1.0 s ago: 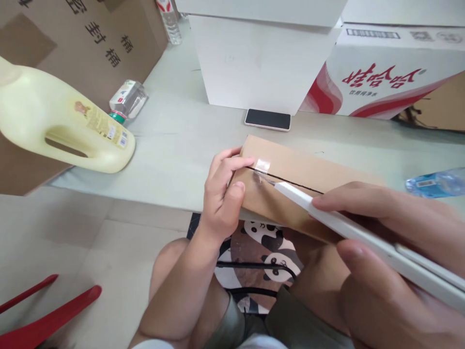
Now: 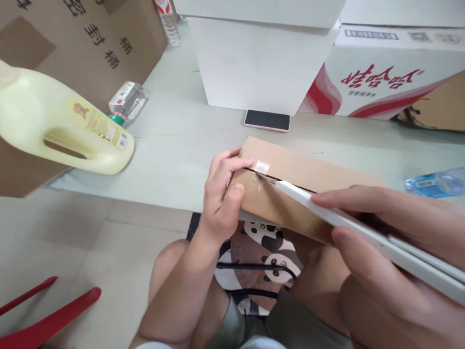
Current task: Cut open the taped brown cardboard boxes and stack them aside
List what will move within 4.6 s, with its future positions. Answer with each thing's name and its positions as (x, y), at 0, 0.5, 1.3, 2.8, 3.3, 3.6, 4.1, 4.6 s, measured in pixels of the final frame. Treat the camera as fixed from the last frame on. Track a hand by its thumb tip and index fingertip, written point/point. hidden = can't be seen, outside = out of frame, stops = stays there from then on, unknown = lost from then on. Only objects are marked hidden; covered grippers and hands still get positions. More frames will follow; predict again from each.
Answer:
brown cardboard box: (302, 190) (301, 191) (305, 193) (316, 195) (231, 139) (227, 153) (247, 153) (239, 146)
white utility knife: (356, 230) (356, 209) (393, 217) hidden (313, 150) (311, 153) (310, 157) (308, 162)
left hand: (243, 185)/(253, 165) (245, 186)/(253, 164) (244, 185)/(252, 160) (242, 182)/(237, 178) (142, 153)/(154, 151) (163, 152)/(171, 149) (196, 154)/(190, 156) (212, 152)/(191, 153)
right hand: (334, 225)/(311, 215) (327, 211)/(347, 207) (364, 208)/(369, 221) unknown

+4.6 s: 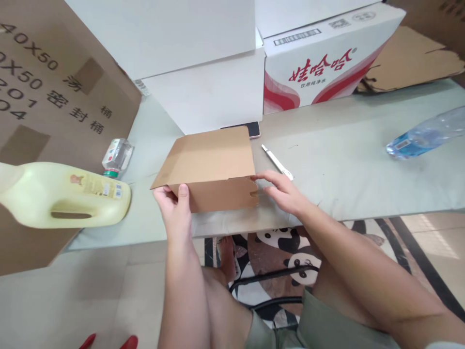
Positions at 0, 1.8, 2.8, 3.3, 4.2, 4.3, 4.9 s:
brown cardboard box: (211, 169) (228, 169) (223, 179) (219, 189) (227, 174) (224, 173) (220, 179)
right hand: (263, 188)/(249, 182) (273, 164)/(284, 181) (276, 171)/(276, 182) (272, 170)/(280, 185) (269, 173)/(277, 185) (266, 175)/(272, 186) (262, 171)/(269, 179)

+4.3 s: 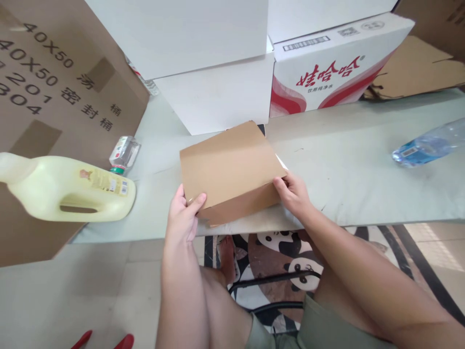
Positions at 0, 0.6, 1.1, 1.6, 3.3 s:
brown cardboard box: (231, 173) (226, 179) (226, 176) (226, 177) (239, 193)
left hand: (209, 193)/(197, 180) (202, 189)/(187, 174) (200, 189)/(194, 183) (201, 193)/(197, 187) (182, 188)/(187, 190)
right hand: (272, 177)/(278, 188) (268, 173)/(274, 181) (267, 177)/(277, 184) (271, 172)/(278, 181) (277, 176)/(277, 166)

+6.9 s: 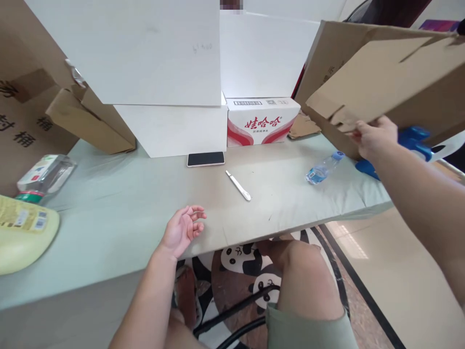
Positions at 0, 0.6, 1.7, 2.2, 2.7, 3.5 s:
brown cardboard box: (93, 120) (93, 120) (68, 147) (159, 229) (179, 213) (179, 194)
left hand: (192, 207)/(201, 209) (163, 222)/(160, 219) (80, 229)/(80, 231) (73, 231)/(83, 219) (96, 205)/(119, 209) (160, 213)/(142, 205)

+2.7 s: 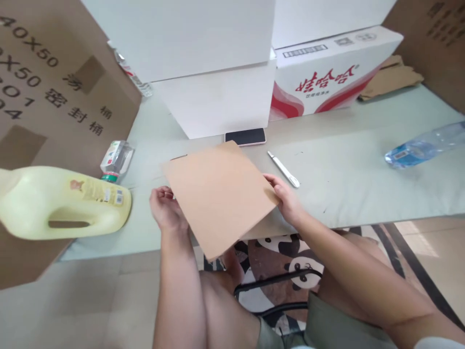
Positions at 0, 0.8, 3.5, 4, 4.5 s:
white utility knife: (284, 170) (284, 170) hidden (282, 255) (287, 251)
brown cardboard box: (222, 197) (224, 178) (220, 181) (222, 179) (223, 177)
left hand: (151, 188)/(170, 191) (206, 198)/(188, 187) (251, 225)/(247, 214) (253, 223)/(249, 211) (251, 220)/(248, 208)

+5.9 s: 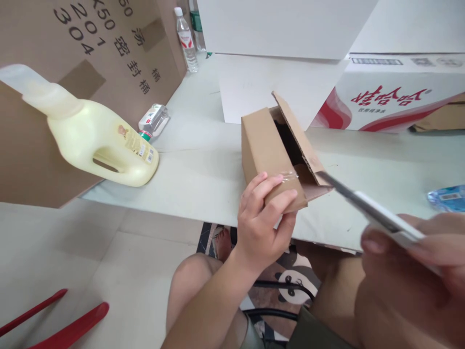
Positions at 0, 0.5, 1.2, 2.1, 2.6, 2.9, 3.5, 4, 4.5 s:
white utility knife: (361, 213) (365, 197) (326, 175) stops
brown cardboard box: (280, 155) (271, 160) (246, 161) (274, 169) (263, 175) (266, 181) (265, 172) stops
left hand: (292, 207)/(295, 195) (249, 191)/(237, 176) (202, 175)/(189, 162) (240, 175)/(241, 174) (220, 170)/(230, 171) (220, 173)/(228, 173) (225, 173)/(227, 167) (229, 173)/(231, 173) (231, 173)/(233, 174)

